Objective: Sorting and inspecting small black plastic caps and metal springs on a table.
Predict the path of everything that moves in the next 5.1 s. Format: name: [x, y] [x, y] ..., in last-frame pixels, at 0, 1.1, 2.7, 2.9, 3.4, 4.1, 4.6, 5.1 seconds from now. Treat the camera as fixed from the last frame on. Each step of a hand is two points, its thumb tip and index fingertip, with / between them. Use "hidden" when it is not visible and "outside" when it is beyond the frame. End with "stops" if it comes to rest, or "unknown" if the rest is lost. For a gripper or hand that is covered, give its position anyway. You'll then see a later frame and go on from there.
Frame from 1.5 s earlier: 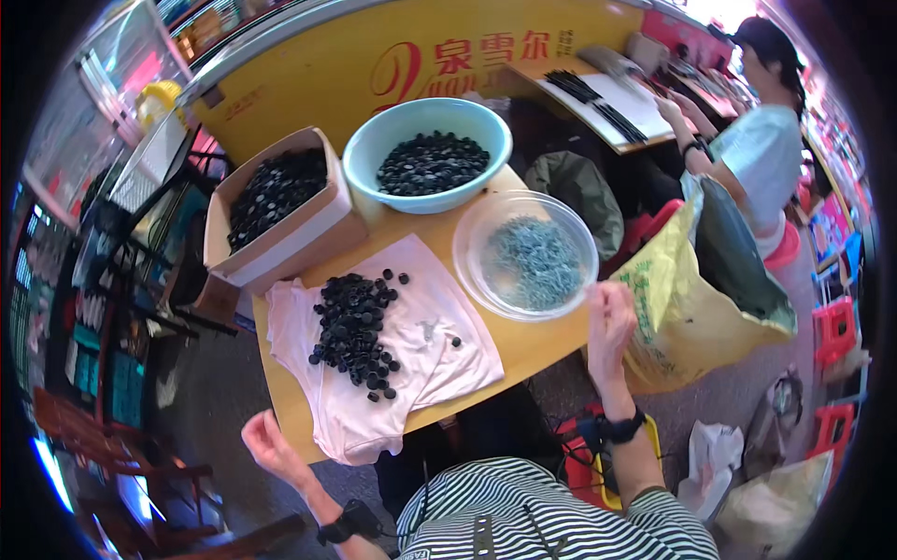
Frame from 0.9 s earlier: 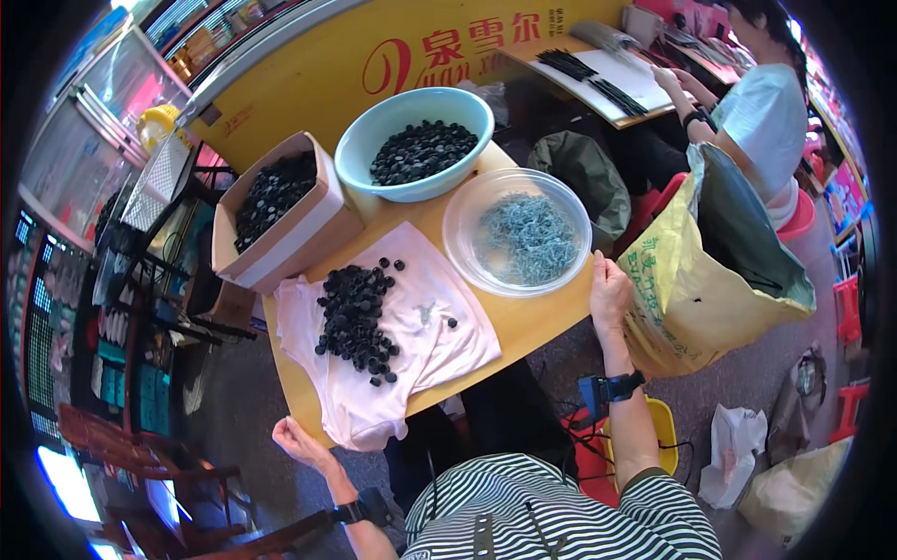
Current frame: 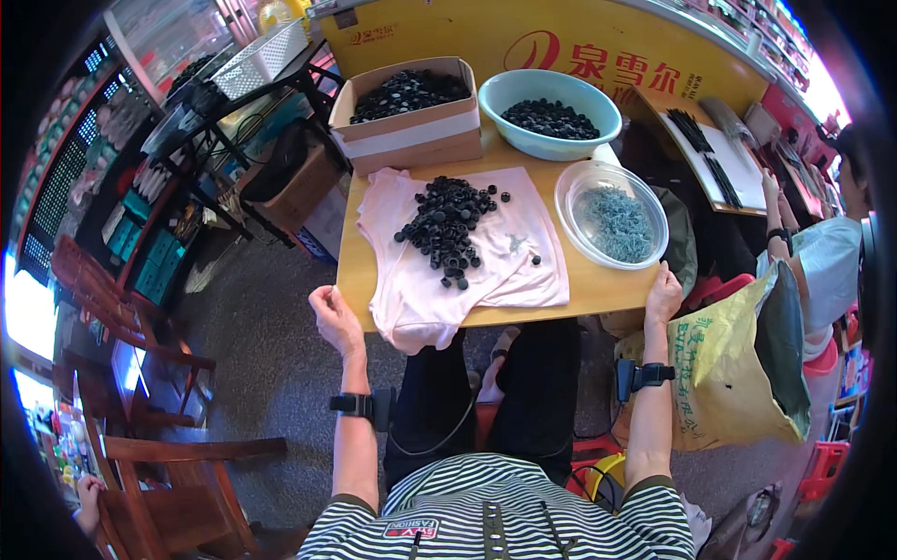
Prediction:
small wooden table: [493, 231] [501, 224] [510, 226] [524, 238] [522, 235] [532, 257] stops
clear plastic bag: hidden hidden [601, 392] [601, 392] [601, 392] [601, 392] [581, 340] [574, 310]
left hand: [333, 289]/[328, 291] [326, 285]/[323, 286] [301, 270]/[296, 270] [325, 275]/[322, 277] [320, 269]/[317, 271] [319, 343]/[316, 335] [410, 357]/[408, 354] [440, 330]/[438, 330]
right hand: [663, 260]/[655, 272] [667, 261]/[658, 272] [661, 247]/[658, 253] [677, 274]/[669, 283] [669, 266]/[660, 275] [564, 424]/[582, 378] [594, 342]/[594, 337] [598, 416]/[600, 410]

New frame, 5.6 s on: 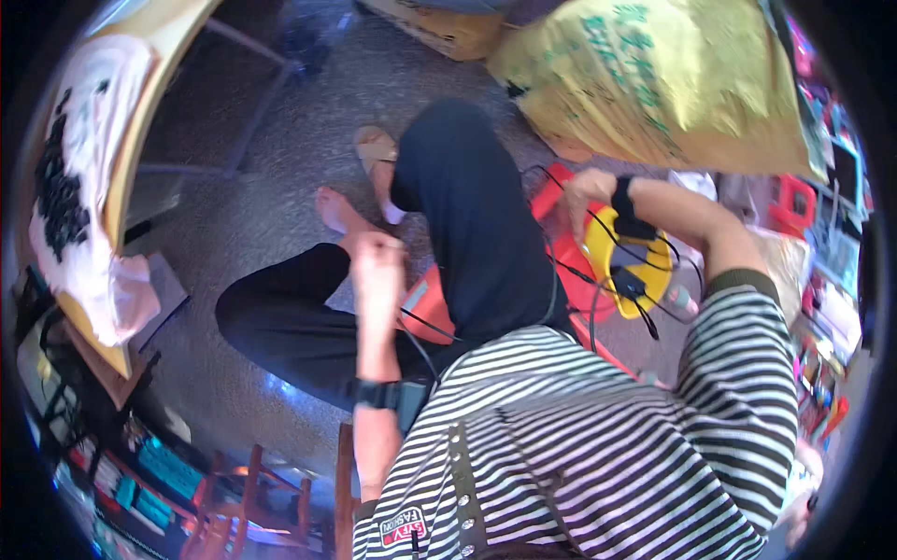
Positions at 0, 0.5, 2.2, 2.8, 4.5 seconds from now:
red plastic chair: [435, 308] [453, 310] [504, 272] [529, 294] hidden
red plastic stool: [568, 231] [568, 231] [499, 182] [507, 176] [492, 159]
left hand: [389, 242]/[386, 242] [450, 273]/[451, 275] [366, 213]/[359, 202] [308, 183]/[311, 182] [256, 338]/[256, 321]
right hand: [584, 242]/[568, 223] [523, 253]/[510, 240] [523, 198]/[526, 201] [539, 205]/[512, 192] [500, 165]/[484, 165]

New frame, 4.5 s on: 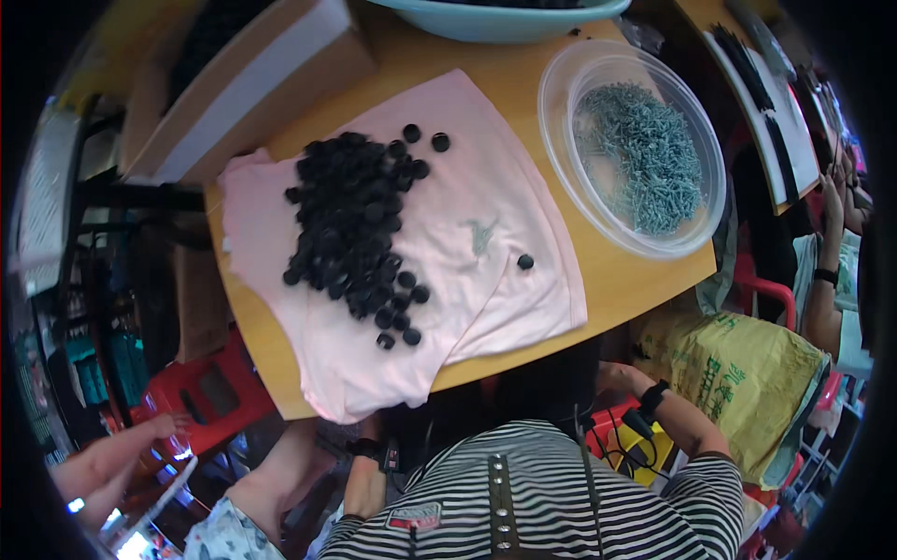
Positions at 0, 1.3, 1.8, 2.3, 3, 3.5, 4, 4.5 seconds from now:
clear plastic bowl of springs: [632, 148] [632, 148] [632, 148] [635, 174] [628, 177] stops
small black plastic plunger cap: [526, 262] [526, 262] [526, 262] [526, 262] [526, 262] [532, 261] [522, 328] [563, 358]
small metal spring: hidden hidden hidden [416, 373] [460, 366] [446, 381] [497, 378] [545, 359]
left hand: [360, 407]/[360, 389] [253, 353]/[255, 350] [246, 357]/[245, 354] [406, 383]/[401, 379] [440, 372]/[441, 359] [435, 391]/[433, 374] [481, 393]/[475, 382] [528, 376]/[524, 358]
right hand: [594, 388]/[583, 379] [689, 199]/[665, 198] [704, 199]/[680, 194] [687, 218]/[690, 186] [701, 222]/[743, 197] [533, 268]/[535, 248] [541, 330]/[524, 295] [587, 351]/[551, 326]

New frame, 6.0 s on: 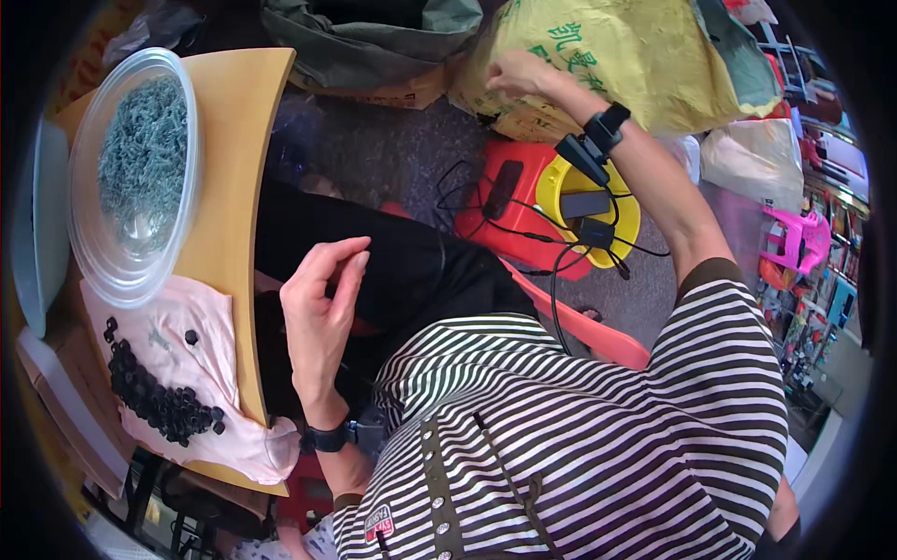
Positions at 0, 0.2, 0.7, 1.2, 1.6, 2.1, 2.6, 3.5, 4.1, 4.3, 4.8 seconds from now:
red plastic stool: [516, 203] [516, 203] [521, 208] [494, 201] [493, 196] [497, 203] stops
pink cloth: [179, 371] [179, 371] [179, 371] [179, 371] [179, 371] [179, 371] [179, 371] [190, 385] [185, 367] [181, 357] [179, 396]
left hand: [355, 259]/[358, 244] [326, 213]/[329, 197] [320, 175]/[318, 161] [314, 177]/[312, 162] [315, 179]/[313, 163] [328, 191]/[327, 175] [355, 420]/[351, 405] [194, 428]/[173, 430] [173, 409]/[153, 396] [153, 385]/[128, 376] [168, 440]/[156, 428]
right hand: [483, 90]/[491, 89] [508, 153]/[508, 142] [543, 169]/[545, 166] [513, 166]/[512, 164] [508, 169]/[504, 159] [381, 99]/[391, 104] [133, 208]/[157, 168] [225, 291]/[190, 299] [227, 290]/[192, 301] [231, 276]/[197, 283] [226, 280]/[195, 282]

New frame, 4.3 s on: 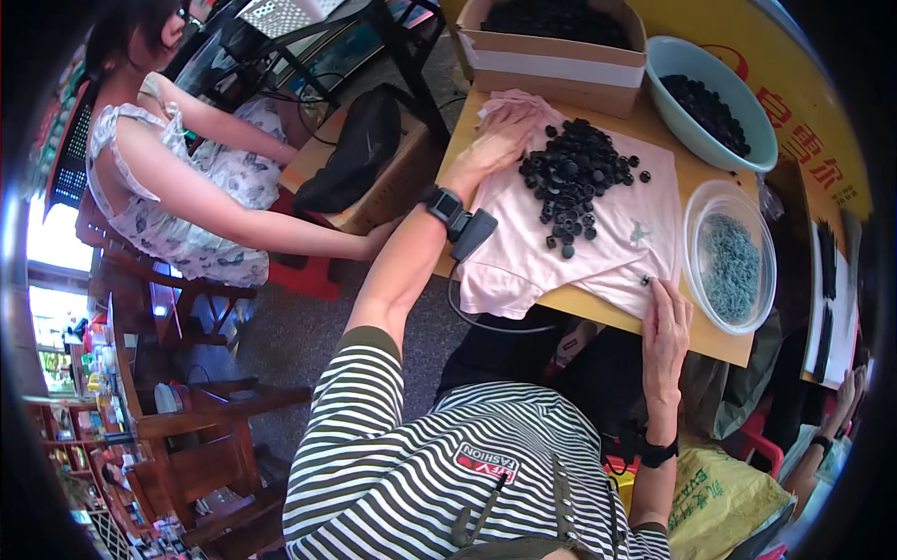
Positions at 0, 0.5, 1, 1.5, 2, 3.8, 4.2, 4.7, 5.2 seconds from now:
small black plastic plunger cap: [646, 280] [646, 280] [646, 280] [643, 276] [661, 273] [665, 263] [663, 267] [657, 265] [652, 269]
hollow black plastic cap: hidden [551, 232] [551, 232] [551, 232] [627, 264] [642, 258] [639, 255] [642, 261] [650, 265]
left hand: [526, 141]/[541, 117] [523, 161]/[530, 148] [539, 249]/[540, 226] [538, 247]/[540, 229] [609, 278]/[614, 256] [621, 266]/[626, 245] [610, 258]/[620, 239] [616, 270]/[622, 247] [622, 279]/[632, 255]
right hand: [652, 308]/[658, 282] [654, 307]/[660, 282] [640, 291]/[651, 272] [640, 289]/[647, 278] [653, 289]/[658, 270] [668, 276]/[659, 255] [647, 282]/[663, 261] stops

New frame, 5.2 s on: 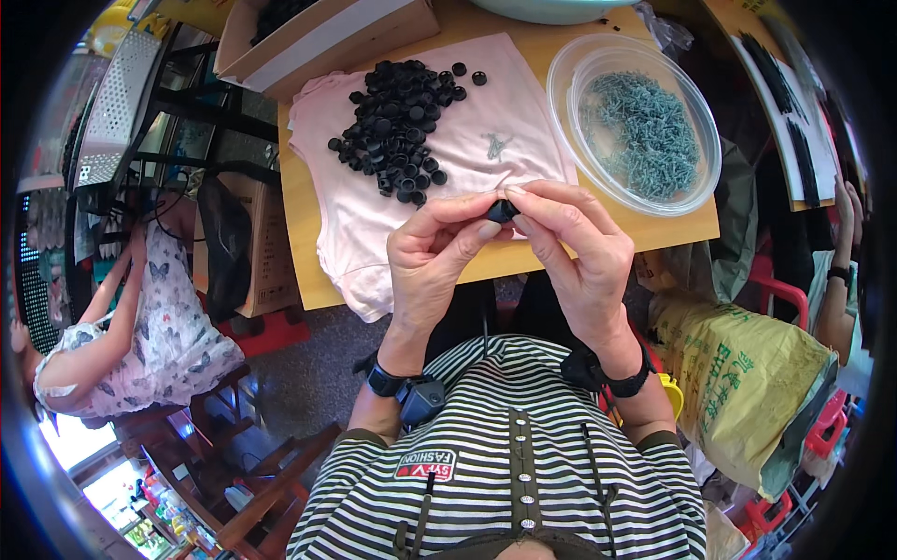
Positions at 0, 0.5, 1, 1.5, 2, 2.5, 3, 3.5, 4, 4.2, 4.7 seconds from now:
pile of black plastic caps: [395, 123] [395, 123] [395, 123] [395, 123] [395, 123] [395, 123] [397, 132] [399, 139] [415, 144] [411, 150] [411, 166]
left hand: [488, 232]/[487, 197] [505, 229]/[497, 205] [505, 214]/[499, 194] [382, 193]/[378, 181] [417, 205]/[410, 189] [362, 183]/[355, 155] [361, 145]/[368, 130] [353, 117]/[358, 104] [396, 79]/[392, 67] [402, 85]/[402, 76] [407, 152]/[412, 124]
right hand: [522, 225]/[518, 195] [518, 231]/[519, 186] [522, 209]/[524, 180] outside [504, 181]/[505, 169] [450, 185]/[447, 167] [417, 103]/[418, 80] [431, 152]/[425, 127] [427, 82]/[432, 65] [421, 91]/[422, 71] [447, 139]/[431, 121]

